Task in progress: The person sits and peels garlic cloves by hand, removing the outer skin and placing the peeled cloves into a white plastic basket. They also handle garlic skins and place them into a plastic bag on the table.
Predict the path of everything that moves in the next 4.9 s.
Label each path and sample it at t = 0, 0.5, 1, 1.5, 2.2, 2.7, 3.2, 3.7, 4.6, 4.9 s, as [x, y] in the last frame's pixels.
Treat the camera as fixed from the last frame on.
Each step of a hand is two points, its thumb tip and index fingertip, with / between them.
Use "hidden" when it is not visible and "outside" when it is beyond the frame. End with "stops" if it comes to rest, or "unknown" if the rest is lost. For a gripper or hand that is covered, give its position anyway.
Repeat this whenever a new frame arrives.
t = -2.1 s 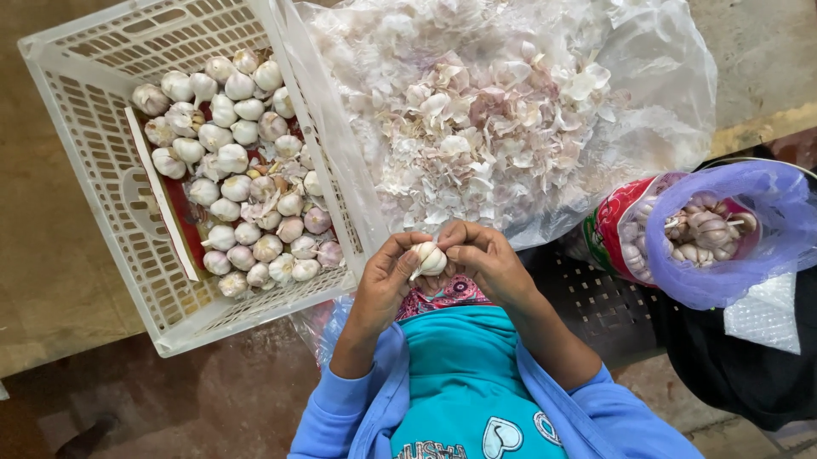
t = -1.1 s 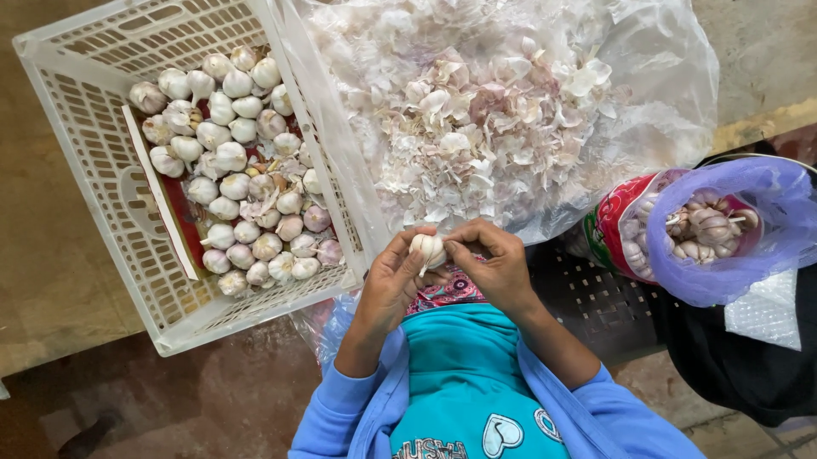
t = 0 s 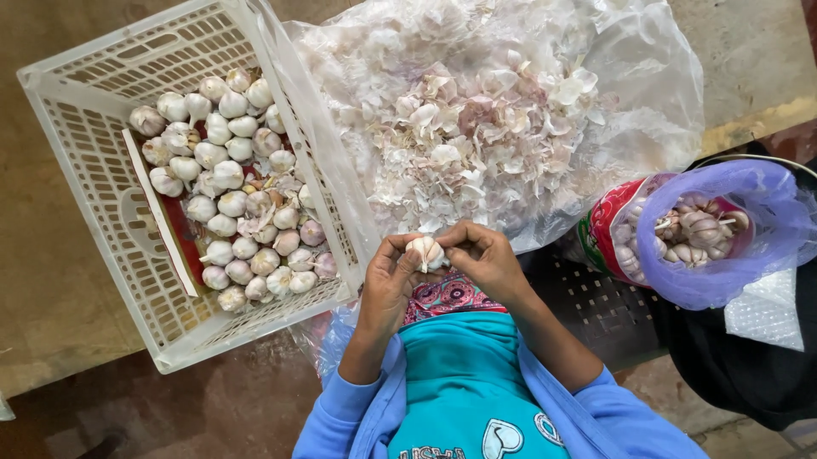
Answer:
left hand: [415, 249]/[418, 237] [404, 248]/[421, 230] [406, 252]/[417, 223] [418, 257]/[414, 227] [429, 265]/[428, 229] [425, 264]/[420, 226] [416, 261]/[421, 236] [432, 263]/[424, 237] stops
right hand: [443, 252]/[437, 240] [440, 253]/[439, 242] [455, 238]/[451, 216] [446, 257]/[447, 235] [445, 264]/[450, 243] [442, 259]/[443, 246] [451, 221]/[452, 219] [436, 267]/[437, 248] [450, 258]/[446, 252] [446, 255]/[447, 248]

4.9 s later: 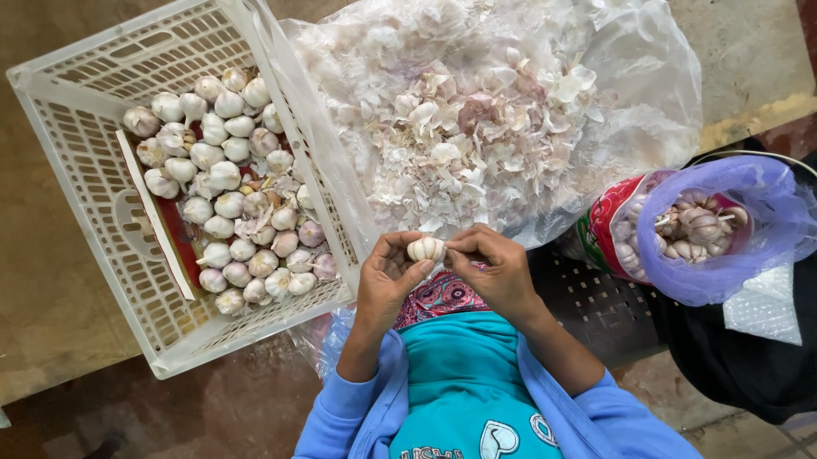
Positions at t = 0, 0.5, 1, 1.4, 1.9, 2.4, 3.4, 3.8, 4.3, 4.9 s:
garlic bulb with exposed cloves: [426, 250] [429, 255] [432, 266] [431, 267] [432, 263] [429, 256] [427, 258] [431, 262] [434, 254] [434, 252]
left hand: [433, 263]/[419, 236] [426, 261]/[420, 240] [431, 263]/[431, 247] [427, 263]/[427, 245] [430, 262]/[429, 244] [429, 262]/[426, 238] [424, 255]/[429, 241] [418, 256]/[431, 242] [420, 256]/[435, 227] [422, 262]/[428, 223]
right hand: [445, 254]/[446, 246] [448, 227]/[442, 222] [443, 268]/[447, 270] [446, 269]/[445, 259] [450, 264]/[446, 253] [449, 263]/[443, 251] [445, 263]/[447, 263] [449, 260]/[444, 254] [453, 260]/[451, 244] [446, 270]/[449, 236]

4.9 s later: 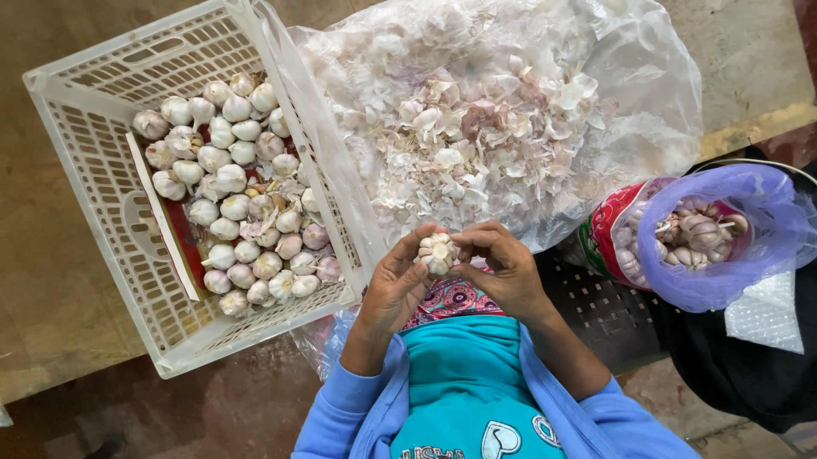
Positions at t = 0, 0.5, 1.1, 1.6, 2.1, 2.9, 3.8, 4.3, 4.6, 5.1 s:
garlic bulb with exposed cloves: [438, 252] [438, 252] [449, 257] [456, 262] [458, 259] [441, 258] stops
left hand: [426, 263]/[431, 225] [416, 247]/[439, 233] [428, 250]/[438, 238] [455, 268]/[446, 235] [461, 274]/[447, 237] [433, 256]/[437, 228] [419, 249]/[433, 232] [424, 249]/[437, 230] [429, 254]/[435, 234] [435, 261]/[435, 236]
right hand: [449, 270]/[453, 236] [451, 262]/[451, 236] [466, 243]/[454, 230] [475, 252]/[475, 246] [477, 254]/[473, 237] [457, 252]/[456, 253] [457, 262]/[455, 259] [477, 257]/[477, 258] [482, 233]/[476, 216] [459, 259]/[457, 248]

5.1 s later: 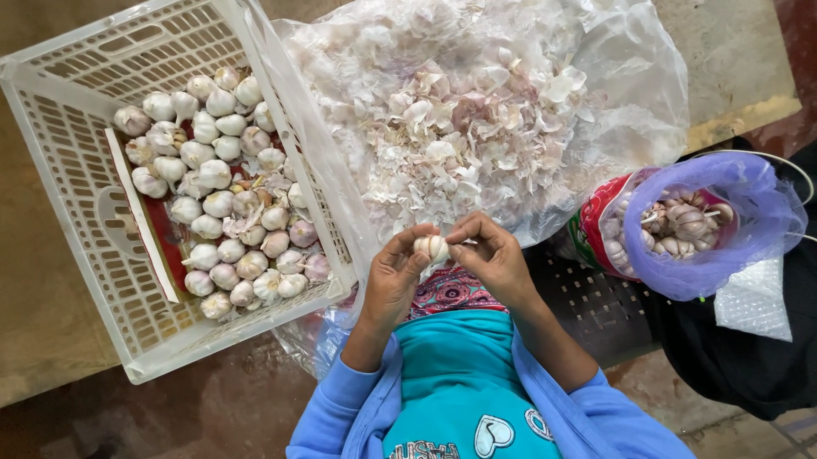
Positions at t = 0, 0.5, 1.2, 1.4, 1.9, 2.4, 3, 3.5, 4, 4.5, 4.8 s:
garlic bulb with exposed cloves: [431, 250] [430, 247] [423, 250] [410, 258] [420, 266] [419, 258] [415, 250] [423, 246] [445, 225] [456, 224] [451, 218]
left hand: [426, 253]/[426, 228] [435, 258]/[428, 221] [411, 252]/[413, 231] [377, 241]/[411, 232] [404, 235]/[435, 248] [401, 228]/[429, 241] [389, 225]/[427, 231] [406, 220]/[433, 228] [438, 228]/[437, 203] [439, 221]/[448, 205] [433, 220]/[439, 202]
right hand: [451, 250]/[448, 238] [443, 255]/[444, 234] [435, 260]/[434, 237] [427, 268]/[424, 254] [431, 267]/[427, 257] [429, 264]/[429, 252] [427, 254]/[428, 248] [448, 237]/[444, 224] [455, 236]/[449, 212] [472, 238]/[463, 236] [459, 236]/[467, 215]

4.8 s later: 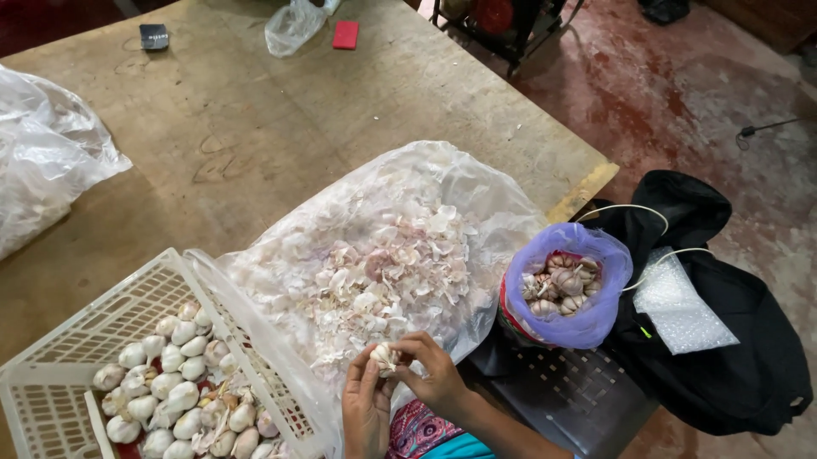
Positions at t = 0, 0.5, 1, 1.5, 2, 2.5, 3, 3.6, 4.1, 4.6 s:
garlic bulb with exposed cloves: [384, 357] [386, 349] [396, 343] [400, 344] [387, 361] [386, 363] [387, 361] [383, 370] [391, 355] [563, 283]
left hand: [374, 364]/[376, 347] [376, 356]/[372, 352] [387, 351]/[368, 330] [403, 362]/[382, 336] [385, 378]/[353, 344] [383, 382]/[368, 346] [376, 359]/[379, 338] [376, 356]/[382, 346] [401, 366]/[384, 341] [434, 371]/[437, 354]
right hand: [392, 370]/[389, 350] [385, 369]/[389, 341] [392, 366]/[400, 324] [398, 355]/[399, 331] [395, 375]/[400, 327] [389, 381]/[388, 340] [401, 366]/[403, 364] [395, 372]/[386, 365] [395, 377]/[385, 353] [554, 307]/[591, 272]

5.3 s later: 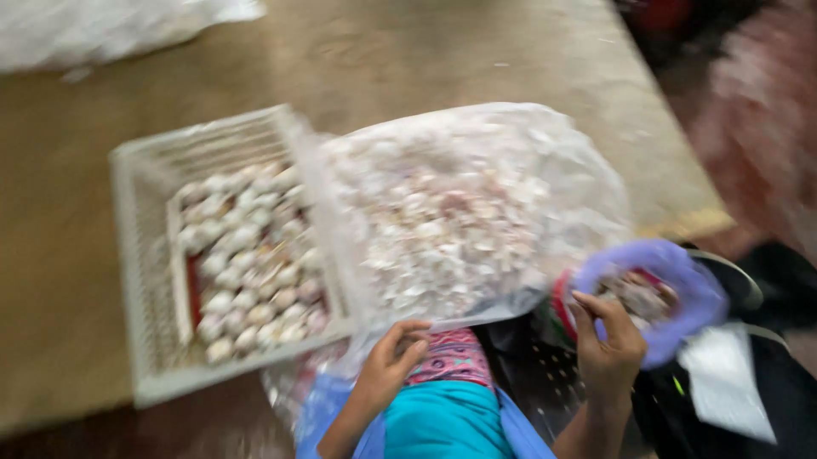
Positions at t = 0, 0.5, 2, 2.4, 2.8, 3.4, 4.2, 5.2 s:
white unpeeled garlic bulb: [246, 235] hidden [240, 147] [174, 161] [156, 140] [377, 172] [301, 166] [379, 173]
left hand: [424, 346]/[428, 328] [251, 253]/[251, 239] [230, 134]/[221, 137] [163, 153]/[156, 154] [151, 134]/[143, 127] [365, 160]/[373, 149] [285, 158]/[286, 144] [384, 185]/[392, 176]
right hand: [570, 306]/[575, 298] [401, 365]/[395, 357] [295, 384]/[294, 356] [305, 388]/[300, 382] outside/[313, 453] [319, 386]/[290, 363] [331, 416]/[335, 407] [326, 383]/[338, 379]

